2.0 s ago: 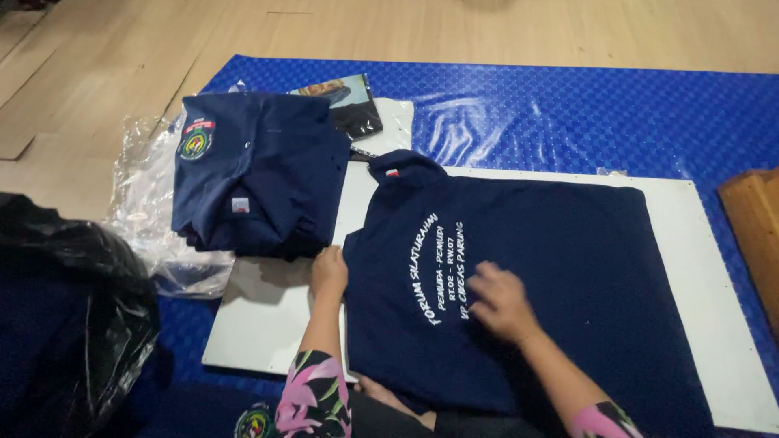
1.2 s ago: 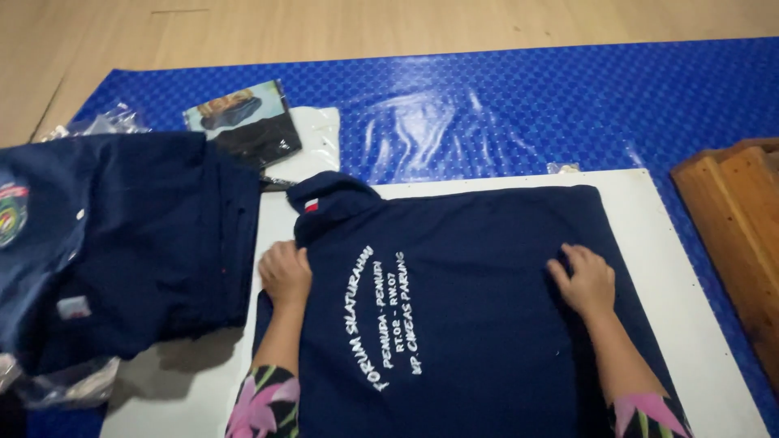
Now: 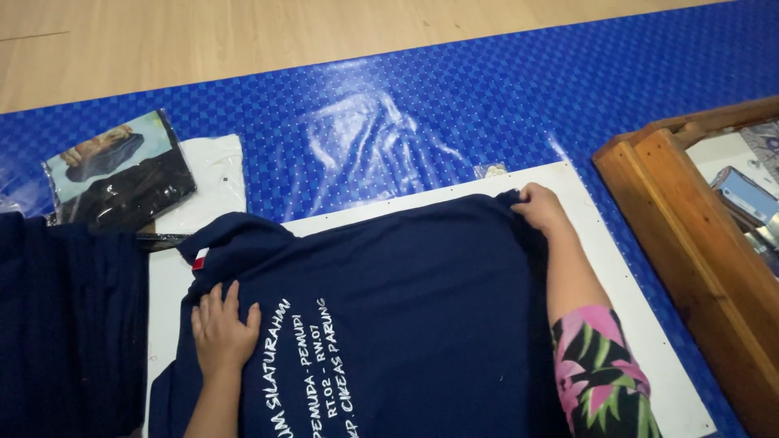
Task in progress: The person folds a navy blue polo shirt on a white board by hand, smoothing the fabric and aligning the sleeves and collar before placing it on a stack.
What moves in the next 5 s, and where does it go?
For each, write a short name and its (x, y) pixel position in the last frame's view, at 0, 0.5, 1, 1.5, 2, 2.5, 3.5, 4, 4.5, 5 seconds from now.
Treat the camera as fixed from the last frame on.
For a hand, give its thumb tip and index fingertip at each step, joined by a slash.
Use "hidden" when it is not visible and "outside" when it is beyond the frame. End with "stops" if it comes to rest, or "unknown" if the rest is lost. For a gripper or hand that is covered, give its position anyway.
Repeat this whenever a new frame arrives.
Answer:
navy blue polo shirt with white lettering: (383, 353) (385, 349) (389, 338) (389, 342) (396, 321) (404, 328) (400, 357) (400, 372) (393, 364) (388, 363)
left hand: (255, 307)/(233, 284) (256, 305)/(233, 281) (312, 266)/(314, 250) (290, 300)/(268, 273) (272, 321)/(239, 292) outside/(233, 388) outside outside outside outside
right hand: (515, 208)/(524, 202) (529, 185)/(531, 182) (486, 213)/(494, 205) (494, 222)/(513, 199) (499, 264)/(520, 233) (527, 364)/(544, 319) outside/(474, 404) outside outside (570, 430)/(566, 408)

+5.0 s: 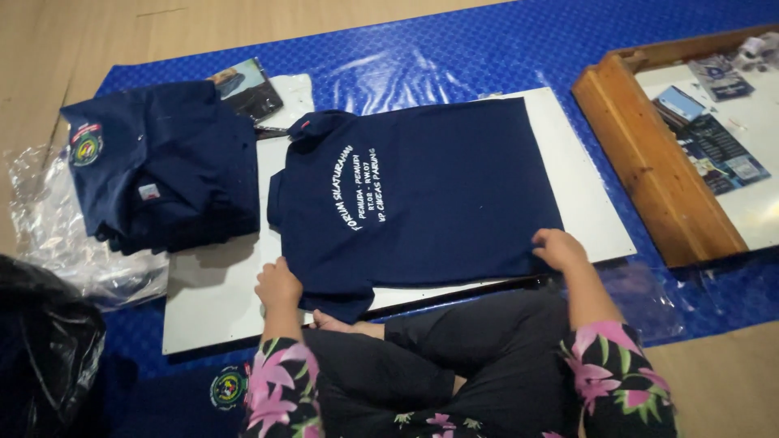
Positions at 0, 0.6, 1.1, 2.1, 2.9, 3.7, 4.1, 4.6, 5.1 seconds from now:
left hand: (287, 277)/(281, 261) (316, 288)/(319, 287) (315, 303)/(321, 296) (281, 237)/(282, 238) (291, 246)/(289, 251) (297, 253)/(295, 257) (351, 252)/(350, 252) (355, 261)/(351, 261) (292, 216)/(320, 234)
right hand: (535, 251)/(534, 241) (556, 280)/(558, 268) (577, 278)/(572, 270) (566, 188)/(573, 198) (558, 194)/(567, 206) (543, 188)/(552, 181) (419, 206)/(418, 202) (358, 206)/(367, 201) (365, 261)/(365, 250)

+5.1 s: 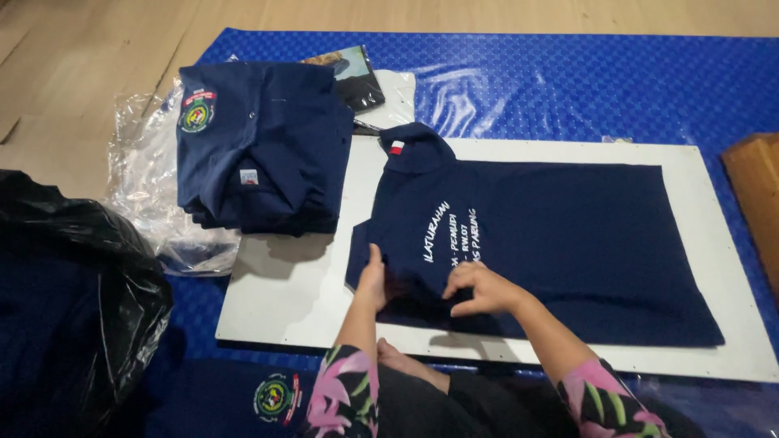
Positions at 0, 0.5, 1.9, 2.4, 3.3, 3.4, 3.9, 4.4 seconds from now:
left hand: (375, 236)/(393, 258) (408, 257)/(391, 259) (387, 296)/(376, 294) (381, 293)/(371, 292) (360, 284)/(347, 283) (366, 278)/(348, 279) (356, 283)/(342, 284) (355, 271)/(344, 293)
right hand: (448, 313)/(449, 299) (453, 287)/(456, 296) (598, 349)/(650, 332) (579, 351)/(631, 323) (630, 330)/(639, 318) (640, 329)/(652, 316) (649, 332)/(675, 317) (657, 317)/(681, 304)

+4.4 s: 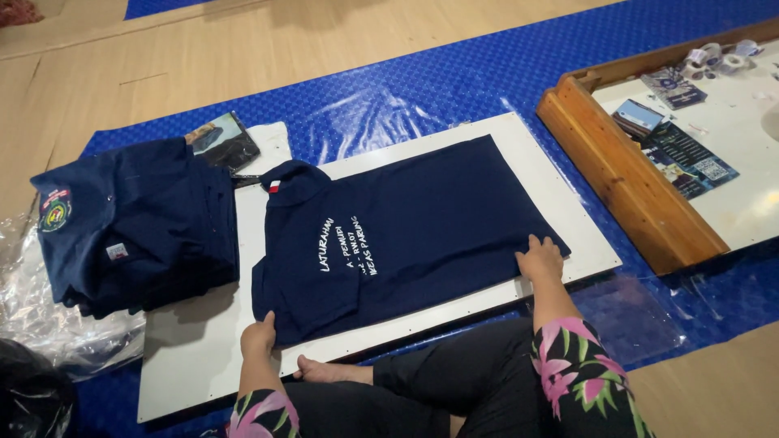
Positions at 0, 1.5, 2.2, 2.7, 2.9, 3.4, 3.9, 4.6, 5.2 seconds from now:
navy blue polo shirt with white lettering: (399, 234) (403, 238) (399, 237) (395, 239) (394, 241) (393, 242) (396, 244) (399, 258) (393, 257)
left hand: (269, 310)/(269, 335) (265, 311)/(262, 324) (260, 315)/(237, 321) (316, 320)/(307, 305) (317, 329)/(306, 307) (314, 323)/(306, 306) (334, 252)/(331, 237) (276, 205)/(258, 208) (258, 261)/(261, 253)
right hand: (517, 250)/(534, 233) (499, 243)/(535, 234) (499, 248)/(529, 232) (493, 256)/(514, 233) (491, 257)/(515, 235) (501, 266)/(521, 244) (454, 216)/(461, 199) (455, 166)/(441, 155) (499, 188)/(496, 189)

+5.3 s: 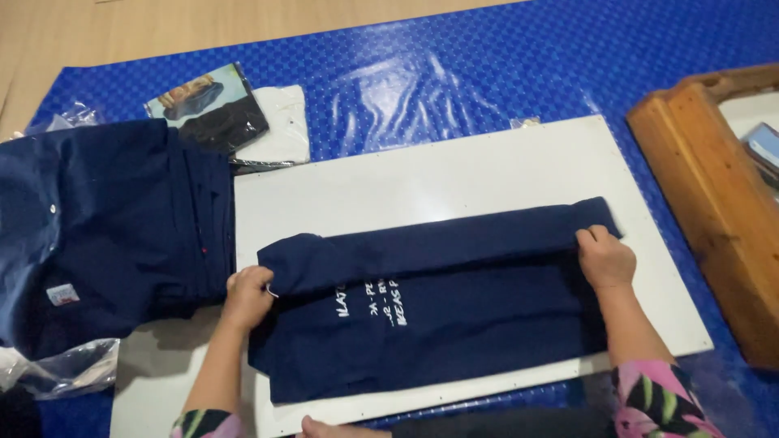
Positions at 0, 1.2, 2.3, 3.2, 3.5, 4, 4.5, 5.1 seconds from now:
navy blue polo shirt with white lettering: (436, 299) (442, 305) (454, 302) stops
left hand: (270, 291)/(276, 277) (283, 310)/(267, 327) (289, 292)/(289, 285) (289, 290)/(288, 294) (275, 286)/(278, 284) (286, 286)/(286, 286) (288, 284)/(291, 287) (280, 303)/(268, 296)
right hand: (586, 238)/(583, 239) (520, 244)/(559, 207) (313, 287)/(306, 283) (321, 280)/(328, 265) (336, 264)/(345, 263) (333, 279)/(335, 258) (329, 290)/(339, 287) (396, 282)/(408, 255)

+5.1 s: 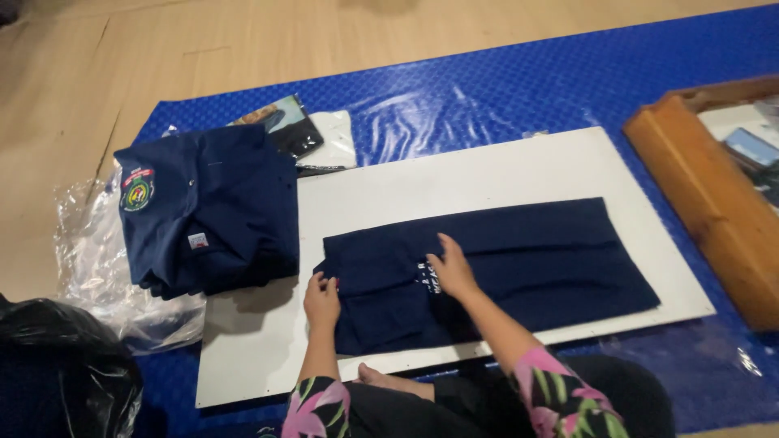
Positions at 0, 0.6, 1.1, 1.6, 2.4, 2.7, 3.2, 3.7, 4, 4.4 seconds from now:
navy blue polo shirt with white lettering: (477, 275) (466, 282) (465, 282) (464, 280) (473, 276) (479, 276) (462, 274) (463, 286) stops
left hand: (332, 279)/(322, 273) (386, 327)/(379, 311) (361, 340)/(351, 328) (371, 324)/(368, 320) (316, 329)/(316, 324) (335, 330)/(327, 327) (325, 335)/(319, 331) (320, 337)/(309, 342) (367, 297)/(364, 292) (456, 275)/(460, 248)
right hand: (431, 255)/(440, 234) (552, 301)/(553, 280) (578, 301)/(565, 284) (566, 288)/(562, 274) (560, 293)/(560, 290) (555, 307)/(557, 307) (579, 270)/(597, 242) (566, 298)/(562, 290) (618, 272)/(617, 265) (595, 239)/(604, 238)

